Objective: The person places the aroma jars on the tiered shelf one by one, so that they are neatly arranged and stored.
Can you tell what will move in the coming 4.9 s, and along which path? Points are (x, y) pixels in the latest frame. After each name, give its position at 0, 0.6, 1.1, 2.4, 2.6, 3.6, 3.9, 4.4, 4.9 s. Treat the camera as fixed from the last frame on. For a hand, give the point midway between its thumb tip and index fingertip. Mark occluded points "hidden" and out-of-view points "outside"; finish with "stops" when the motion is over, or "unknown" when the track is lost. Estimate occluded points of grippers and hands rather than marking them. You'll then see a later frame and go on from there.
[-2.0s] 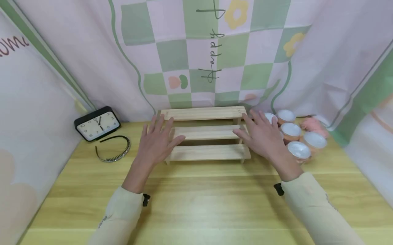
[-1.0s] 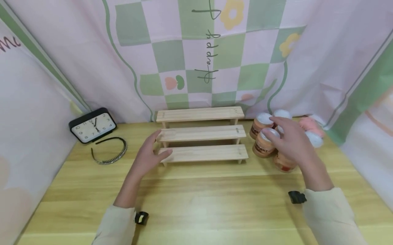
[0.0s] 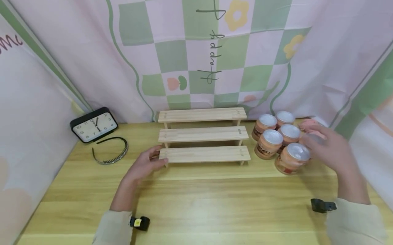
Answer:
orange aroma jar with white lid: (313, 145) (313, 145) (310, 145) (317, 134) (318, 130) (305, 120) (289, 120) (264, 122) (242, 125)
right hand: (312, 129) (324, 136) (324, 141) (331, 128) (334, 122) (320, 111) (303, 112) (276, 114) (252, 117)

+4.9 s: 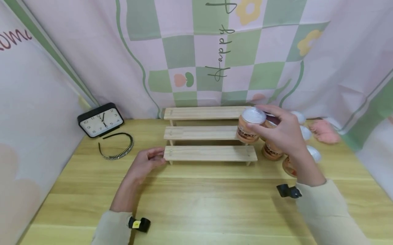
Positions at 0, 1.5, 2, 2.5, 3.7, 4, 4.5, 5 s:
orange aroma jar with white lid: (251, 125) (198, 115) (189, 111) (184, 106) (178, 101) stops
right hand: (261, 117) (206, 108) (196, 103) (190, 97) (185, 90) (184, 90) (191, 91) (209, 99)

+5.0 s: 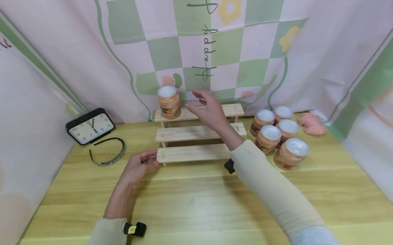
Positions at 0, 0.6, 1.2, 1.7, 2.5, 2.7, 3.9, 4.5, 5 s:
orange aroma jar with white lid: (291, 154) (291, 154) (291, 154) (291, 154) (291, 154) (291, 154) hidden hidden (293, 142)
right hand: (197, 98) (221, 102) (242, 107) (262, 108) (290, 112) (296, 117) unknown

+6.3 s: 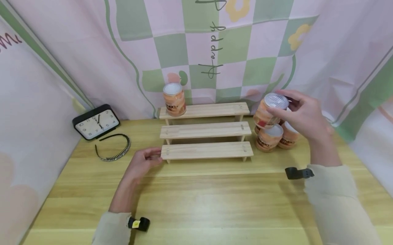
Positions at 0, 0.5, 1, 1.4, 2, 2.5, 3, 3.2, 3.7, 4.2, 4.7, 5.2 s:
orange aroma jar with white lid: (270, 111) (252, 103) (244, 98) (239, 96) (234, 94) stops
right hand: (280, 101) (261, 92) (251, 87) (245, 84) (241, 81) (238, 81) (242, 80) (250, 81) (264, 93) (282, 102) (295, 111) (301, 120)

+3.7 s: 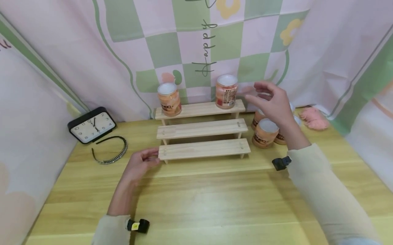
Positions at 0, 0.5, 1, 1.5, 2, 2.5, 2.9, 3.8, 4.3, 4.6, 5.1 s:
orange aroma jar with white lid: (282, 136) (282, 136) (282, 136) (282, 136) (285, 128) (284, 128) (288, 125) (281, 104) (265, 106) (256, 105) (242, 108)
right hand: (258, 89) (277, 98) (291, 106) (297, 115) (296, 121) (296, 122) (302, 117) (306, 99) (289, 99) (280, 100) (263, 103)

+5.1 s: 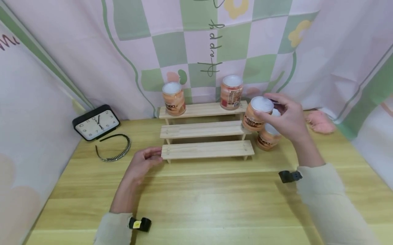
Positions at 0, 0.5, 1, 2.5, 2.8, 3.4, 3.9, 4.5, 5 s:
orange aroma jar with white lid: (257, 114) (242, 116) (228, 119) (188, 124) (183, 124) (176, 123) stops
right hand: (268, 105) (252, 108) (236, 111) (193, 117) (187, 117) (181, 115) (180, 114) (185, 113) (205, 112)

